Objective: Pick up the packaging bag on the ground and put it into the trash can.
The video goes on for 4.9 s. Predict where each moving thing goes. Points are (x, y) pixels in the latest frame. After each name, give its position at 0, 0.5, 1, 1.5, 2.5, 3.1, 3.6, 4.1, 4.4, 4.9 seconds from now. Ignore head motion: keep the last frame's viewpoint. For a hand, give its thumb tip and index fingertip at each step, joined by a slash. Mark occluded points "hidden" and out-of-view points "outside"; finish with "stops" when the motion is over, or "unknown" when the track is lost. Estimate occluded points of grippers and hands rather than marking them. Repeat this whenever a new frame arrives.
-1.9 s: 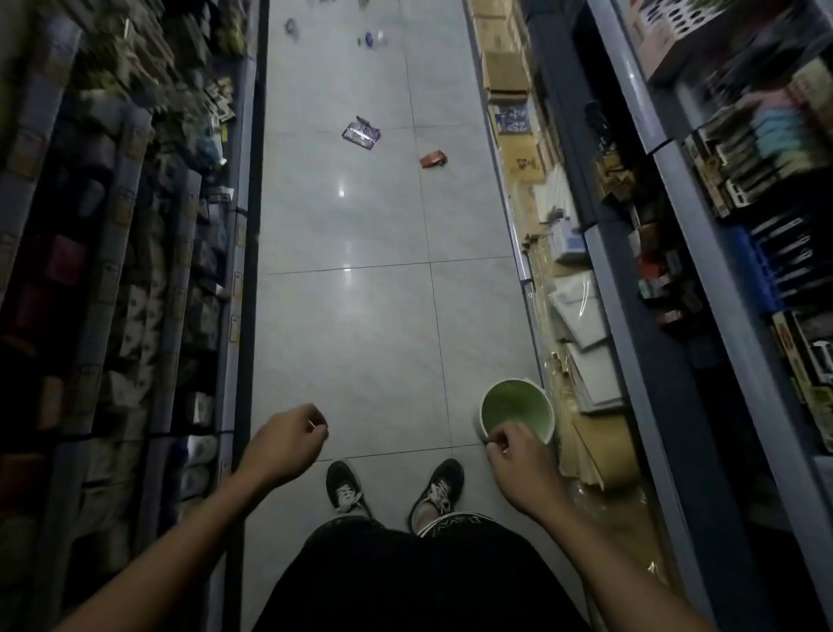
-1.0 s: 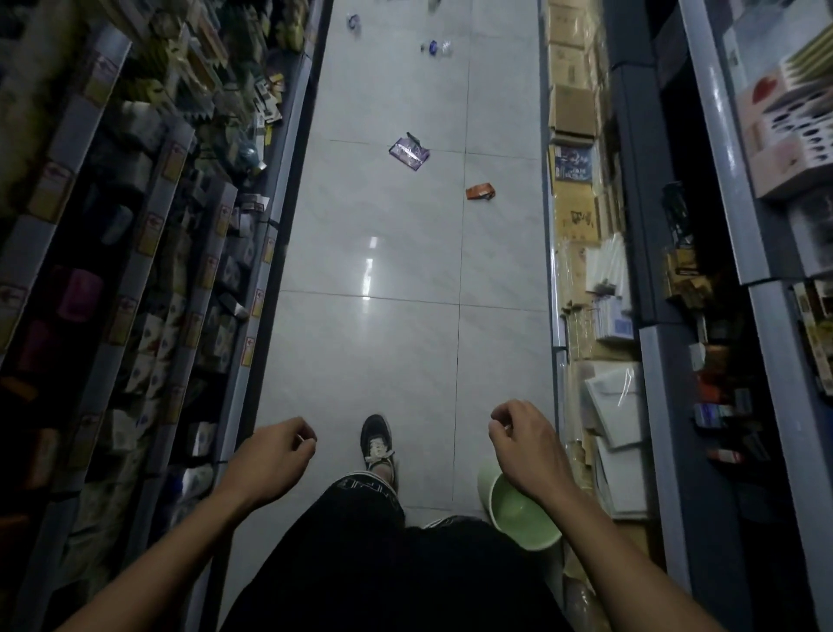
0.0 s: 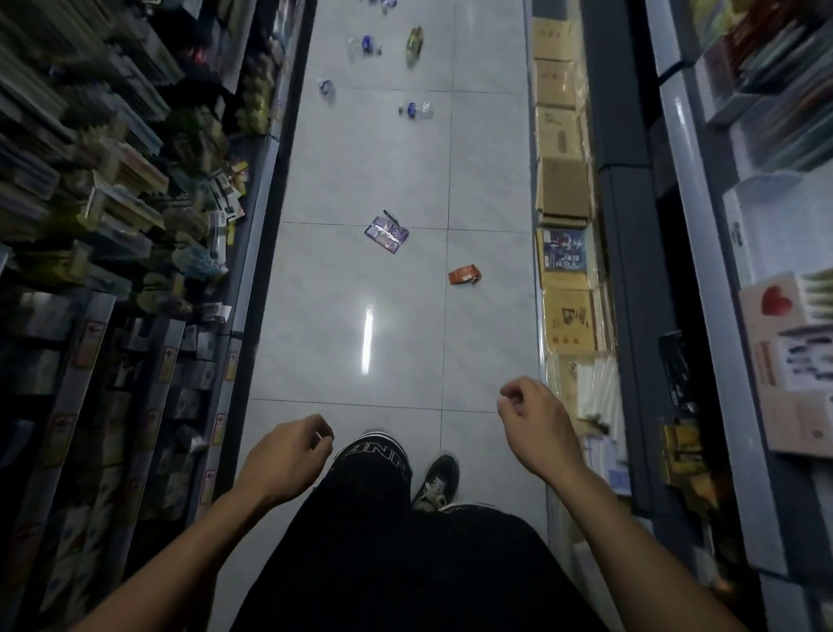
purple snack bag: (387, 232) (387, 232) (387, 232) (387, 232) (387, 232) (404, 234) (428, 154) (474, 31) (486, 18) (442, 196)
small orange wrapper: (463, 275) (463, 275) (463, 275) (463, 275) (458, 274) (437, 259) (456, 182) (512, 105) (493, 133) (332, 279)
left hand: (328, 428)/(331, 430) (331, 249)/(335, 256) (386, 119)/(386, 130) (397, 112)/(395, 121) (412, 240)/(406, 233) (403, 236)/(400, 223) (428, 153)/(423, 140) (459, 30)/(470, 11) (467, 16)/(492, 1) (424, 177)/(458, 183)
right hand: (502, 389)/(500, 386) (489, 238)/(488, 239) (523, 171)/(521, 170) (484, 138)/(483, 137) (445, 273)/(458, 263) (432, 256)/(439, 246) (448, 173)/(464, 167) (499, 90)/(524, 82) (479, 115)/(509, 115) (333, 261)/(336, 266)

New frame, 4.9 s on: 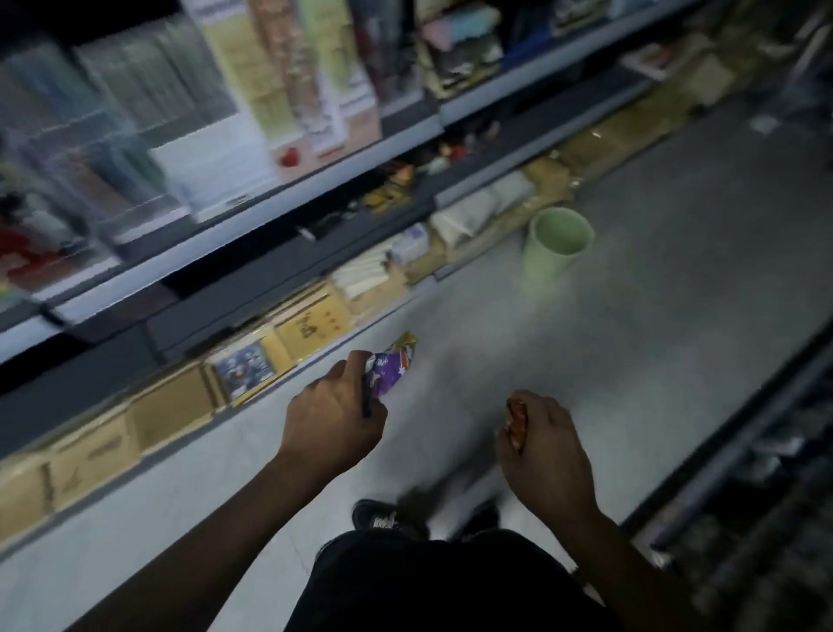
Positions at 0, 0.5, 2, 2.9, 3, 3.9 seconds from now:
purple snack bag: (384, 371) (546, 369) (661, 159) (555, 239) (558, 244) (559, 248)
small orange wrapper: (517, 424) (710, 418) outside (616, 193) (600, 206) hidden
left hand: (378, 398)/(370, 358) (556, 385)/(563, 351) (698, 131)/(697, 117) (588, 209)/(564, 223) (588, 207)/(567, 227) (617, 166)/(599, 167)
right hand: (505, 432)/(511, 419) (677, 414)/(691, 395) (803, 139)/(813, 127) (603, 199)/(605, 207) (589, 210)/(591, 220) (640, 165)/(632, 167)

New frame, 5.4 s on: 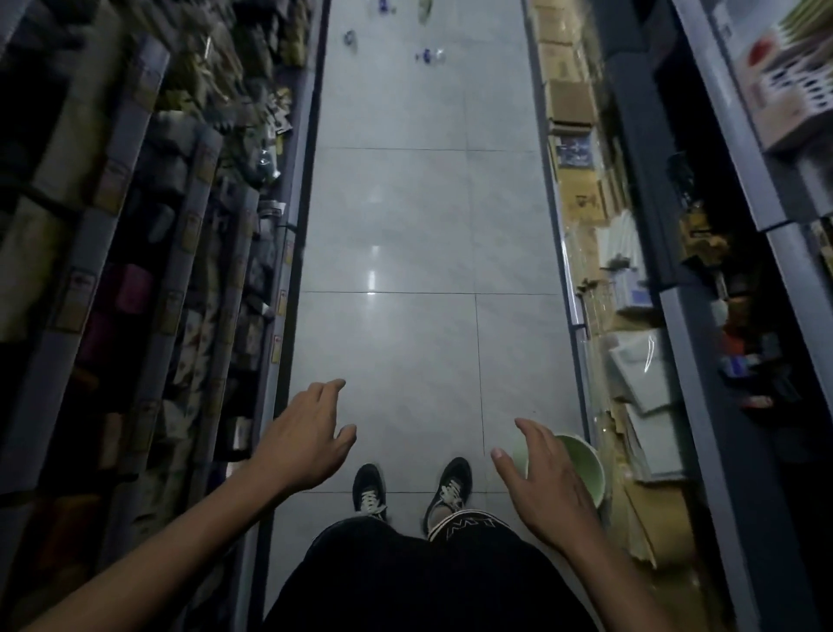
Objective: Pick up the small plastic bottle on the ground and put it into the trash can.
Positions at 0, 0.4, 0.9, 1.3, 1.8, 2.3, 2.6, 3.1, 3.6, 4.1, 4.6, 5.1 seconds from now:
left hand: (354, 415)/(340, 370) (411, 386)/(389, 349) (398, 223)/(381, 204) (439, 100)/(428, 86) (457, 27)/(443, 21) outside outside outside outside outside outside (411, 21)/(406, 28)
right hand: (498, 447)/(518, 417) (529, 355)/(539, 330) (515, 212)/(524, 199) (547, 153)/(559, 149) (544, 8)/(548, 10) outside outside outside outside outside outside (427, 50)/(427, 44)

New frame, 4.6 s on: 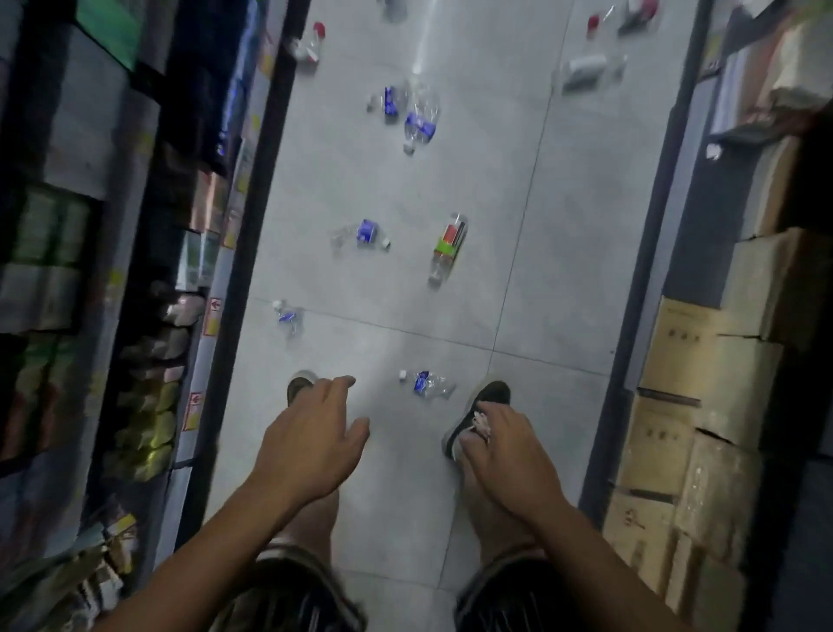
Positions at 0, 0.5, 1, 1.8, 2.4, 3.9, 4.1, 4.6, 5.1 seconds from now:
small clear bottle with blue label: (428, 384) (428, 384) (393, 361) (405, 354) (569, 449) outside outside outside outside
small crushed clear bottle with blue label: (289, 318) (289, 318) (289, 318) (352, 340) (380, 411) outside outside outside outside
left hand: (363, 410)/(351, 372) (393, 378)/(386, 370) (319, 324)/(299, 317) (368, 352)/(353, 310) (408, 464)/(437, 317) outside outside outside outside
right hand: (466, 432)/(478, 403) (418, 400)/(425, 371) (385, 365)/(394, 352) (393, 366)/(409, 334) (526, 502)/(609, 403) outside outside outside outside

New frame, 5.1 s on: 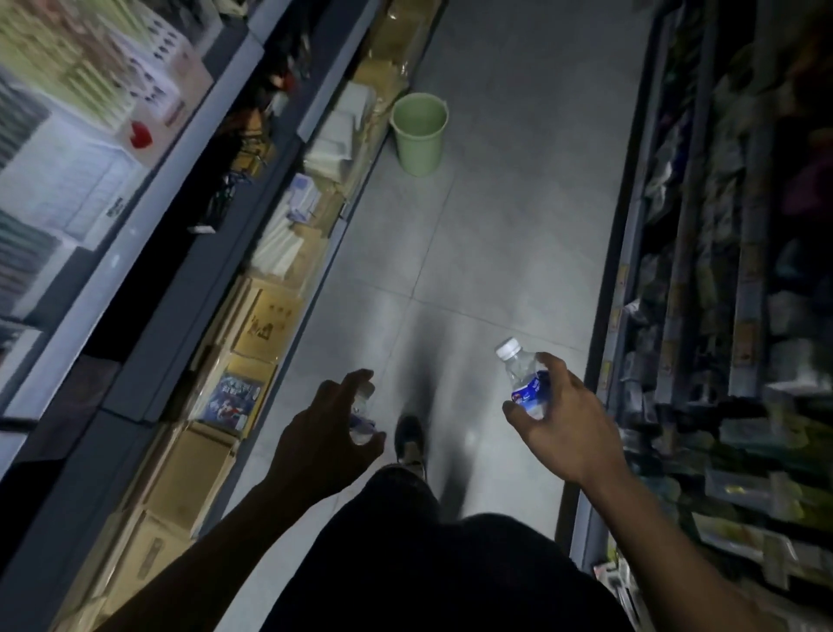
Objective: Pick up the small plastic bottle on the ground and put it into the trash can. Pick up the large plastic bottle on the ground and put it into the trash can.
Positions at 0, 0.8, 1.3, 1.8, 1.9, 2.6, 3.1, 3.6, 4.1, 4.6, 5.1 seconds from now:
small clear bottle with blue label: (528, 384) (653, 103) outside outside outside outside outside (413, 105) hidden hidden hidden
small crushed clear bottle with blue label: (361, 420) (525, 104) outside outside outside outside (429, 21) (418, 111) hidden hidden hidden
left hand: (391, 431)/(375, 365) (542, 119)/(534, 78) outside outside outside outside (429, 6)/(424, 31) (417, 101)/(418, 111) (452, 47)/(449, 56) outside outside
right hand: (509, 398)/(538, 353) (635, 105)/(660, 86) outside outside outside outside (434, 2)/(441, 11) (416, 101)/(421, 112) (453, 36)/(446, 48) outside outside

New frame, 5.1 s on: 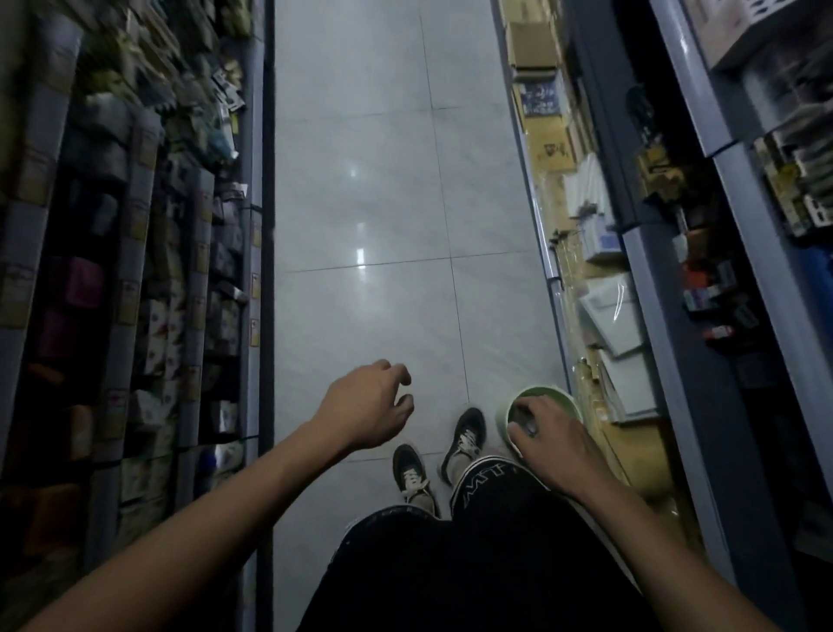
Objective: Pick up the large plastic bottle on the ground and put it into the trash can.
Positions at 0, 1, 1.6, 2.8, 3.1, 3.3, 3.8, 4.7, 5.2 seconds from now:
left hand: (412, 392)/(408, 375) (337, 109)/(335, 115) outside outside outside outside outside outside outside
right hand: (510, 424)/(515, 404) (424, 76)/(430, 76) outside outside outside outside outside outside outside

